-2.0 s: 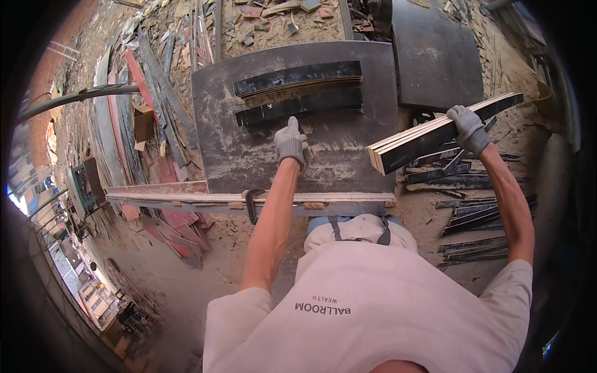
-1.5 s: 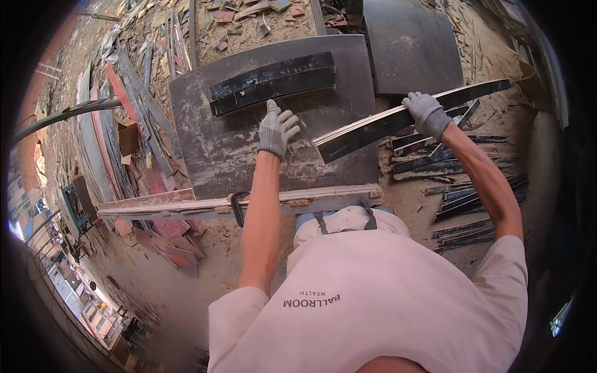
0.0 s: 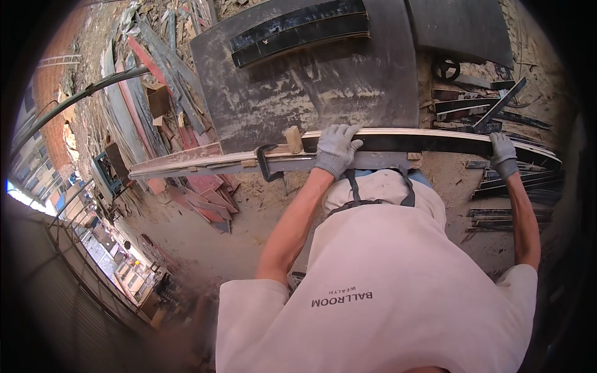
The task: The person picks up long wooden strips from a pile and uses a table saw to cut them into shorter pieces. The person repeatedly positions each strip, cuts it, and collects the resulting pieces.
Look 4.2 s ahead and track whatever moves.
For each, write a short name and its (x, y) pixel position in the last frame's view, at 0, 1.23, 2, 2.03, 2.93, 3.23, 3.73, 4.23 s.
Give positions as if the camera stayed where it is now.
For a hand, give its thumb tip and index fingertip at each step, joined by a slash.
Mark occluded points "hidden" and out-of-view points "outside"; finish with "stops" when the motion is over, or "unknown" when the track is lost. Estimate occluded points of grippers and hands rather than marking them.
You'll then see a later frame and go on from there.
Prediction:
long bundle of black plywood strips: (434, 141) (439, 149) (432, 148) (433, 148) (488, 137) (478, 90) (467, 108) (419, 115)
short bundle of black plywood strips: hidden hidden hidden hidden (363, 142) (360, 116) (300, 68) (300, 64)
sliding saw table with fence: (308, 84) (334, 91) (337, 102) (337, 102) (311, 80) (305, 81) stops
left hand: (361, 142)/(356, 127) (359, 140)/(355, 133) (357, 139)/(351, 132) (357, 139)/(351, 132) (362, 148)/(352, 124) (361, 132)/(352, 110) (296, 62)/(303, 75) (338, 108)/(325, 89)
right hand: (494, 151)/(491, 134) (485, 153)/(484, 141) (485, 157)/(484, 145) (485, 156)/(484, 144) (490, 142)/(492, 127) (478, 97)/(478, 79) (464, 115)/(465, 96) (411, 118)/(404, 105)

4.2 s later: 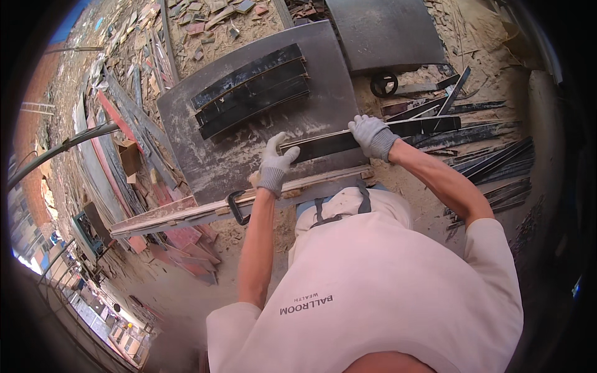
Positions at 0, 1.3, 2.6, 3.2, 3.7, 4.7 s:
long bundle of black plywood strips: (373, 135) (356, 161) (357, 167) (357, 166) stops
sliding saw table with fence: (263, 121) (263, 121) (263, 121) (275, 135) (284, 137) (287, 144)
left hand: (296, 147)/(281, 131) (308, 177)/(309, 163) (308, 180)/(303, 168) (306, 175)/(303, 168) (303, 172)/(301, 167) (303, 171)/(298, 166)
right hand: (366, 140)/(357, 129) (404, 150)/(396, 138) (420, 162)/(413, 139) (417, 157)/(411, 146) (420, 158)/(416, 146) (422, 156)/(419, 144)

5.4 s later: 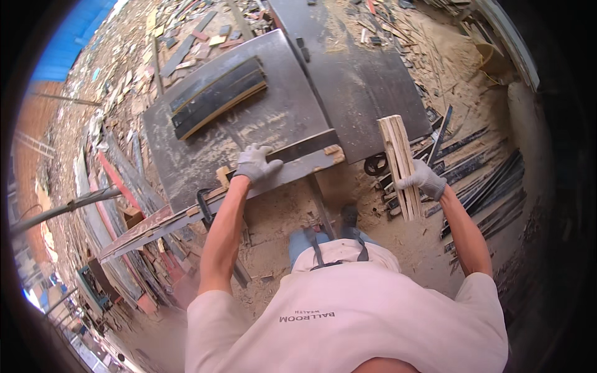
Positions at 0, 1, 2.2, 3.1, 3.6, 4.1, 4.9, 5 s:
long bundle of black plywood strips: (401, 168) (350, 97) (290, 87) (300, 107) (319, 135) (323, 138) (321, 145) (322, 143)
short bundle of black plywood strips: (287, 154) (227, 129) (227, 123) stops
sliding saw table with fence: (238, 123) (234, 140) stops
left hand: (280, 163)/(269, 151) (233, 124)/(237, 137) (308, 125)/(307, 121) (271, 149)/(265, 117) (242, 128)/(262, 126) (287, 163)/(285, 139) (304, 169)/(289, 143) (311, 172)/(291, 139)
right hand: (397, 186)/(395, 170) (350, 109)/(348, 106) (285, 103)/(288, 105) (323, 72)/(319, 75) (348, 106)/(346, 111) (347, 117)/(347, 122) (357, 133)/(355, 129) (357, 132)/(354, 127)

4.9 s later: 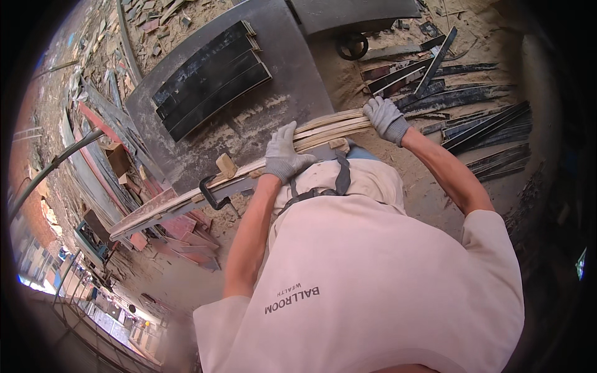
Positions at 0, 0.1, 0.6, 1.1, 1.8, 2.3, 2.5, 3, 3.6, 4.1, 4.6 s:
long bundle of black plywood strips: (330, 127) (331, 126) (343, 124) (341, 127) (343, 130) (404, 188) (405, 165) (342, 92) (339, 95) (349, 101) (351, 101)
small bundle of plywood offcuts: hidden hidden hidden hidden hidden (327, 146) (326, 146) (316, 136) stops
sliding saw table with fence: (231, 108) (231, 108) (234, 101) (239, 104) (244, 110) (244, 117) (240, 114) (226, 112) stops
left hand: (309, 155)/(293, 123) (315, 157)/(296, 122) (312, 155)/(303, 123) (306, 155)/(304, 127) (308, 158)/(305, 129) (322, 161)/(306, 125) (326, 159)/(310, 127) (345, 105)/(331, 84) (247, 112)/(275, 87) (254, 104)/(279, 100) (273, 110)/(273, 97)
right hand: (371, 118)/(370, 112) (372, 116)/(369, 110) (384, 112)/(375, 93) (377, 122)/(374, 110) (379, 127)/(379, 112) (403, 198)/(399, 189) (393, 178)/(416, 166) (334, 117)/(365, 87) (357, 106)/(340, 94) (369, 109)/(352, 100) (368, 110)/(353, 102)

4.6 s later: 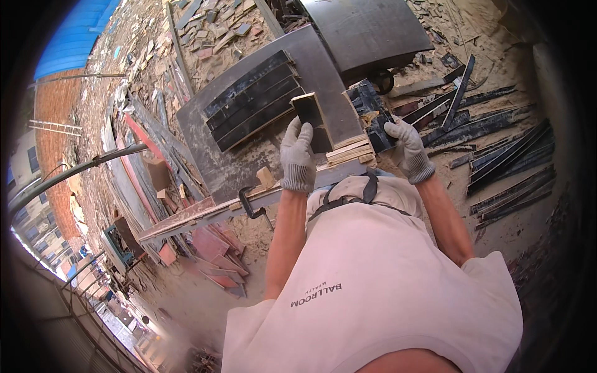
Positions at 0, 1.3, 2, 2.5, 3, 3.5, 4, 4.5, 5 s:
long bundle of black plywood strips: (373, 116) (350, 161) (346, 175) (340, 171) (361, 125) (377, 121) (309, 133) (345, 122) (342, 126)
small plywood offcut: (312, 122) (284, 141) (284, 141) (284, 141) (274, 138) (291, 132) (296, 138) (309, 142) (333, 140)
left hand: (308, 125)/(309, 115) (345, 153)/(339, 166) (346, 156)/(348, 161) (336, 155)/(341, 160) (288, 142)/(276, 148) (295, 150)/(281, 131) (321, 139)/(320, 131) (323, 142)/(320, 121) (303, 119)/(328, 106)
right hand: (387, 123)/(375, 116) (331, 142)/(350, 151) (356, 180)/(349, 165) (348, 165)/(341, 150) (367, 131)/(370, 129) (383, 126)/(383, 124) (330, 152)/(332, 127) (352, 138)/(350, 118) (351, 146)/(351, 114)

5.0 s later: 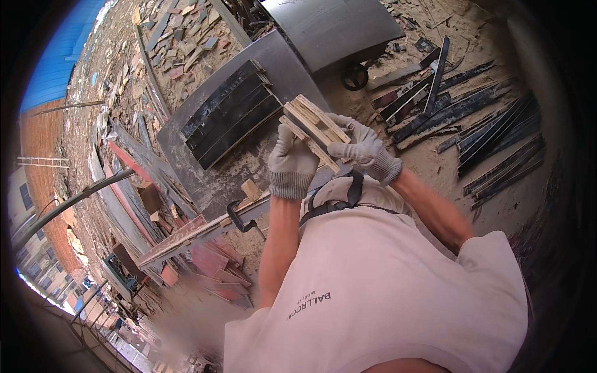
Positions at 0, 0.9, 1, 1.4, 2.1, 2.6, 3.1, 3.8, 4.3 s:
long bundle of black plywood strips: (317, 129) (385, 125) (388, 132) hidden hidden hidden hidden hidden hidden
small bundle of plywood offcuts: hidden (328, 151) (326, 152) (332, 141) (327, 147) (352, 135) (540, 261) hidden hidden
left hand: (277, 127)/(301, 110) (319, 134)/(298, 119) (321, 137)/(302, 121) (314, 155)/(303, 134) (328, 163)/(313, 140) (340, 150)/(344, 160) (377, 173)/(373, 162) (363, 181)/(362, 173) (457, 181)/(451, 173)
right hand: (328, 148)/(325, 115) (414, 139)/(394, 135) (417, 141)/(399, 137) (557, 217)/(554, 206) (333, 125)/(334, 125) (335, 159)/(360, 153) (527, 291)/(529, 273) (425, 254)/(421, 253) (457, 241)/(453, 241)

